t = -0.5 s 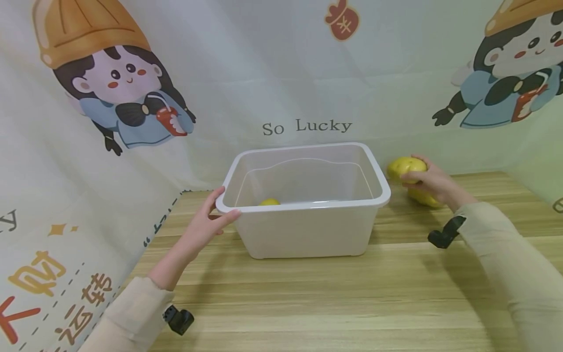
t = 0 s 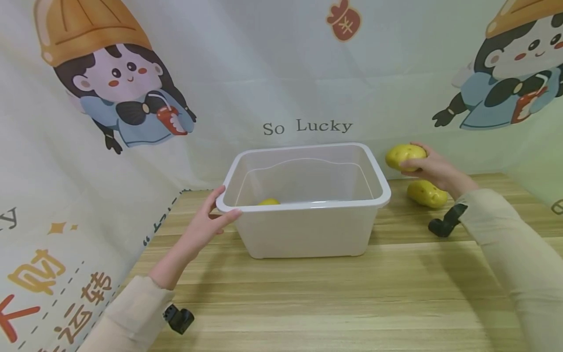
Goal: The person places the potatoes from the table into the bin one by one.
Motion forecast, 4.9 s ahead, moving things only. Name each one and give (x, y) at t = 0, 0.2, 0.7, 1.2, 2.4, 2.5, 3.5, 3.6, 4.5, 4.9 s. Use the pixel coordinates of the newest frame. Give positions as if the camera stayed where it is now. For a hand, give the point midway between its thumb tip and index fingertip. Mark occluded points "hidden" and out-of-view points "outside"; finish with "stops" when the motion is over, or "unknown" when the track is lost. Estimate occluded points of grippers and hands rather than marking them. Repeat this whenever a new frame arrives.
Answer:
yellow potato: (406, 157) (404, 153) (399, 144) (395, 135) (376, 123) (375, 122) (345, 122) (342, 123) (315, 134) (300, 198)
right hand: (390, 155) (387, 151) (383, 142) (378, 135) (362, 122) (361, 122) (335, 122) (332, 123) (307, 133) (309, 129)

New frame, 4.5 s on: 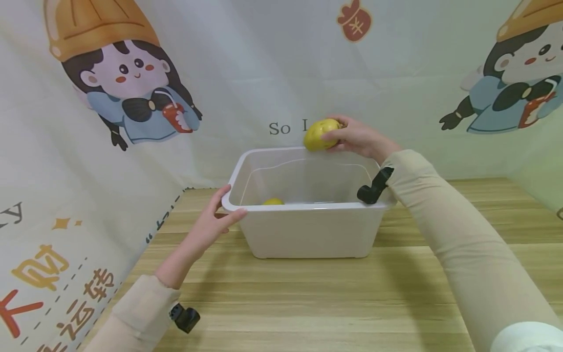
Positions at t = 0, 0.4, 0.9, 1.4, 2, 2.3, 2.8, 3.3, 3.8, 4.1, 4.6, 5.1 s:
yellow potato: (322, 135) (306, 198) hidden hidden hidden hidden hidden hidden hidden hidden hidden hidden
right hand: (314, 133) (316, 129) (321, 123) (341, 119) (367, 123) (379, 126) (394, 140) (399, 152) (402, 163) (404, 169) (408, 177) (408, 183)

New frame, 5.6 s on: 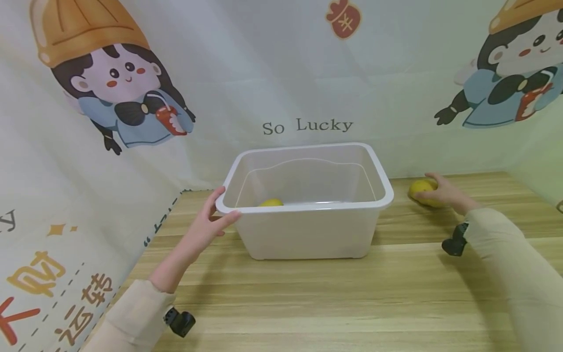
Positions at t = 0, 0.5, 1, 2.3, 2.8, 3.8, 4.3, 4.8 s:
yellow potato: (426, 192) (426, 191) (426, 190) (417, 181) (419, 177) (417, 165) (415, 158) (411, 150)
right hand: (404, 183) (406, 185) (406, 186) (400, 179) (401, 175) (398, 163) (396, 155) (391, 147)

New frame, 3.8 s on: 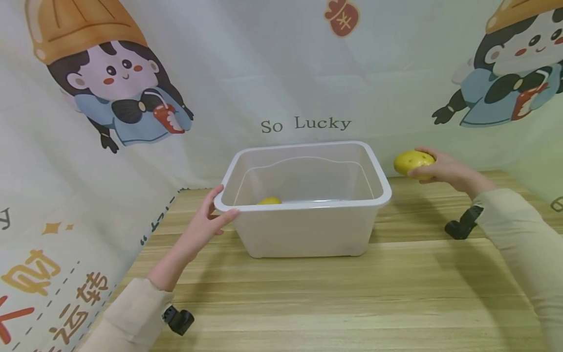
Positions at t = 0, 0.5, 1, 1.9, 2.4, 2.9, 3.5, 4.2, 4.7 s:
yellow potato: (414, 163) (413, 156) (409, 148) (397, 136) (385, 131) (375, 128) (360, 129) (352, 129) (344, 130)
right hand: (395, 162) (393, 154) (389, 146) (379, 136) (367, 131) (357, 129) (344, 129) (336, 129) (328, 132)

